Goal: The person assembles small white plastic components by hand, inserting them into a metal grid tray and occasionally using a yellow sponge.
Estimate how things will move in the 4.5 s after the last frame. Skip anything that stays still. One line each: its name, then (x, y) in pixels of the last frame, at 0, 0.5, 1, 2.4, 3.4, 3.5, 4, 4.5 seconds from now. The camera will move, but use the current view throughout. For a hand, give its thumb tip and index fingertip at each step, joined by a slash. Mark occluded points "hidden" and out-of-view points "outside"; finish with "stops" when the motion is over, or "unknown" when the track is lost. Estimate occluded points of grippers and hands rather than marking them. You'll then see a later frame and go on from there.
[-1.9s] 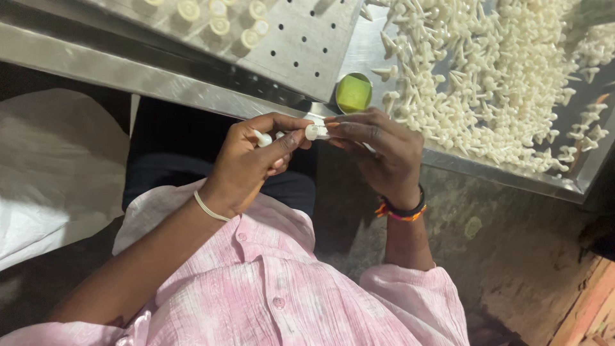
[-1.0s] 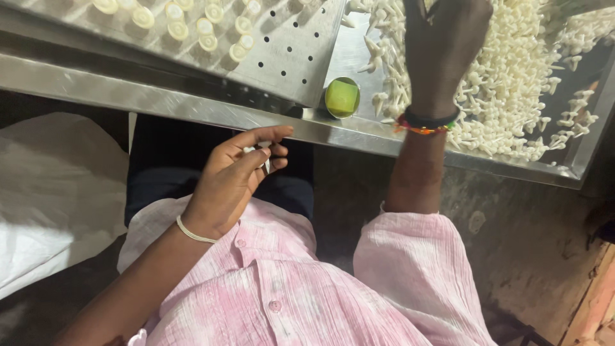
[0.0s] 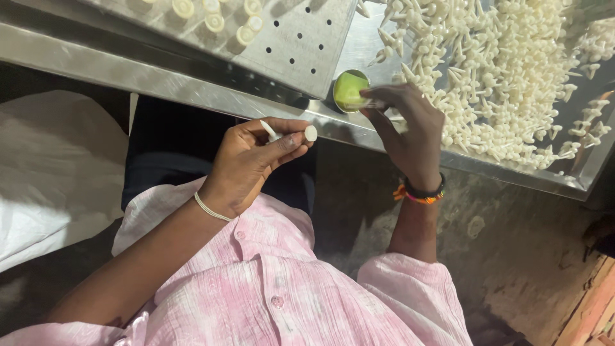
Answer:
clear tube: (365, 101) (334, 132) hidden hidden hidden hidden hidden hidden
white plastic pin: (269, 130) (264, 145) (269, 132) (315, 134) hidden hidden hidden hidden
clear tube: hidden hidden hidden hidden hidden hidden (415, 86) (371, 95)
white plastic pin: hidden hidden (274, 152) hidden (290, 155) (297, 154) (300, 137) (308, 127)
left hand: (294, 138)/(303, 126) (297, 140)/(304, 126) (276, 122)/(293, 122) (298, 140)/(307, 133) (293, 157)/(291, 134) (298, 158)/(289, 131) (301, 138)/(296, 121) (294, 133)/(304, 124)
right hand: (363, 109)/(369, 94) (332, 133)/(334, 120) unknown

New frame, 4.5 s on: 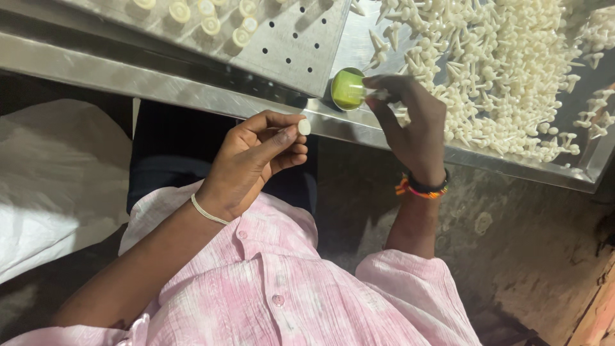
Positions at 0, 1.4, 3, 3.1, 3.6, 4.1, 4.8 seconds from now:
clear tube: (365, 92) (349, 13) hidden hidden hidden hidden hidden
white plastic pin: (304, 127) (334, 8) hidden hidden hidden hidden hidden
left hand: (290, 133)/(300, 124) (283, 120)/(286, 115) outside outside unknown
right hand: (369, 102)/(374, 89) (347, 12)/(348, 1) (418, 69)/(426, 60) (413, 68)/(424, 59) (402, 71)/(414, 71) (403, 65)/(409, 70) (420, 50)/(407, 56)

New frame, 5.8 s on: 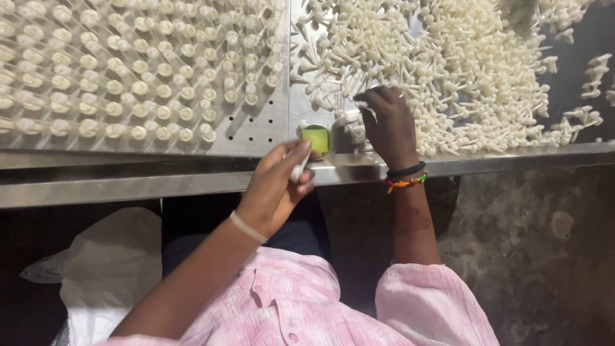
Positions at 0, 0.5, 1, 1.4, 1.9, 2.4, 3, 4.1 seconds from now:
bunch of clear tubes: (352, 117) (331, 91) (331, 91) (331, 91) (331, 91) (331, 91) (331, 91) hidden
clear tube: hidden (362, 112) (310, 143) (306, 165) (286, 176) (281, 169) (273, 158) hidden
white plastic pin: hidden (237, 186) (260, 174) (269, 177) (274, 180) (269, 181) (262, 162) hidden
white plastic pin: hidden (251, 193) (257, 190) (263, 197) (261, 197) (260, 200) (253, 192) (269, 185)
left hand: (297, 144)/(309, 143) (238, 179)/(246, 175) (249, 178)/(266, 167) (256, 182)/(265, 178) (257, 183)/(268, 178) (256, 185)/(263, 180) (247, 178)/(257, 171) (260, 183)/(272, 181)
right hand: (362, 106)/(361, 96) (351, 120)/(358, 107) (309, 146)/(304, 130) (306, 164)/(303, 152) (302, 175)/(291, 169) (287, 173)/(282, 163) (285, 154)/(277, 144) (346, 98)/(352, 96)

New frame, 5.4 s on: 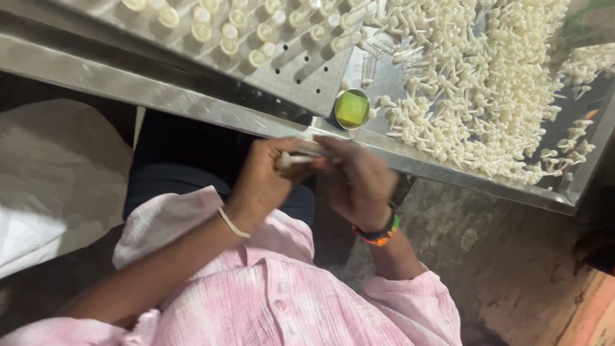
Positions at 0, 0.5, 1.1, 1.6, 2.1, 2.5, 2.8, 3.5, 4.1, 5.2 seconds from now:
clear tube: (322, 154) (382, 118) (358, 143) (342, 151) (332, 53) hidden hidden hidden hidden hidden
white plastic pin: (293, 160) (281, 144) (290, 139) (322, 151) (317, 54) hidden hidden hidden hidden hidden
clear tube: hidden hidden hidden hidden hidden hidden hidden (360, 112) (332, 146) (297, 66)
white plastic pin: hidden (275, 163) (274, 161) (273, 158) (287, 153) (306, 161) (299, 157) (313, 141) (313, 148) (285, 72)
white plastic pin: hidden (283, 169) hidden hidden (281, 176) hidden hidden hidden (261, 161) (291, 150)
left hand: (320, 166)/(324, 158) (273, 128)/(299, 115) (294, 134)/(312, 130) (306, 153)/(313, 149) (292, 156)/(284, 140) (303, 163)/(303, 151) (300, 151)/(290, 158) (293, 144)/(303, 135) (299, 155)/(307, 147) (298, 152)/(293, 132)
right hand: (333, 164)/(333, 149) (390, 135)/(389, 117) (357, 152)/(366, 140) (346, 154)/(344, 144) (328, 66)/(326, 55) (301, 44)/(302, 34) (384, 49)/(405, 50) (355, 120)/(360, 107) (324, 156)/(329, 137) (371, 88)/(383, 73)

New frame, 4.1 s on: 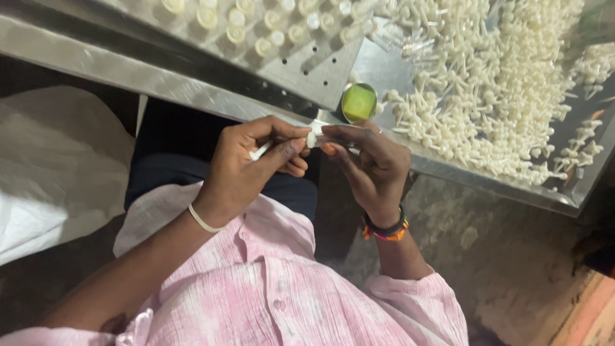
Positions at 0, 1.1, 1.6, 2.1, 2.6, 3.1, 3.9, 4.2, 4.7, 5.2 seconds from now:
clear tube: (333, 137) (297, 50) (297, 50) (297, 50) (297, 50) (297, 50) hidden hidden hidden hidden
white plastic pin: (313, 139) (284, 57) (284, 57) (284, 57) (284, 57) (284, 57) hidden hidden hidden hidden
clear tube: hidden (394, 75) (371, 98) (335, 137) (330, 138) (376, 74) hidden hidden hidden hidden
white plastic pin: (259, 152) (291, 140) (305, 130) (315, 138) (311, 140) (361, 69) hidden hidden hidden hidden
clear tube: hidden hidden hidden hidden hidden hidden hidden hidden (434, 61) (419, 97)
left hand: (299, 146)/(308, 138) (298, 143)/(293, 121) (297, 134)/(308, 124) (297, 143)/(308, 137) (292, 140)/(303, 133) (295, 137)/(300, 124) (330, 168)/(335, 162) (385, 146)/(387, 132) (384, 124)/(392, 118) (328, 142)/(336, 137)
right hand: (325, 147)/(330, 128) (376, 77)/(389, 61) (364, 105)/(371, 91) (344, 144)/(347, 133) (353, 145)/(348, 131) (358, 81)/(361, 69) (404, 89)/(420, 67) (407, 106)/(419, 95) (433, 71)/(445, 58) (401, 94)/(416, 81)

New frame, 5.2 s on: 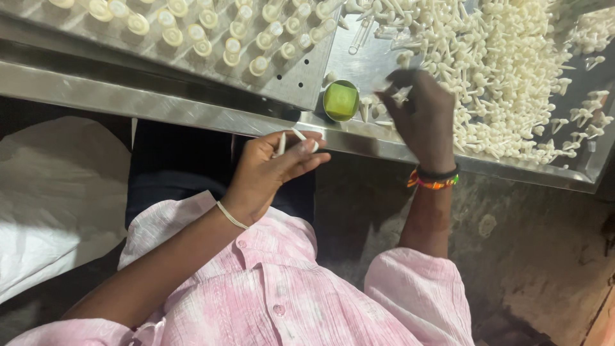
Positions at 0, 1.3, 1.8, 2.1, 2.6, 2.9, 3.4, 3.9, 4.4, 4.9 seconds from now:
clear tube: (396, 94) (308, 88) (291, 74) stops
white plastic pin: (306, 140) (292, 85) (280, 76) stops
clear tube: (361, 34) (361, 34) (369, 56) (374, 68) (352, 107) (328, 136) (327, 132) (341, 76) hidden hidden
white plastic pin: (282, 144) (273, 141) (291, 144) (290, 146) (304, 135) (310, 139) (308, 133) (326, 76) hidden hidden
left hand: (308, 147)/(317, 142) (281, 144)/(286, 129) (294, 149)/(307, 141) (293, 145)/(308, 143) (289, 140)/(302, 129) (294, 143)/(306, 137) (294, 145)/(302, 134) (293, 144)/(300, 129) (308, 157)/(312, 147) (380, 25)/(378, 6)
right hand: (380, 93)/(393, 78) (314, 91)/(311, 75) (366, 24)/(383, 20) (362, 64)/(376, 38) (346, 118)/(355, 101) (338, 140)/(339, 131) (333, 133)/(331, 122) (342, 78)/(347, 73) (405, 26)/(413, 16) (400, 86)/(416, 80)

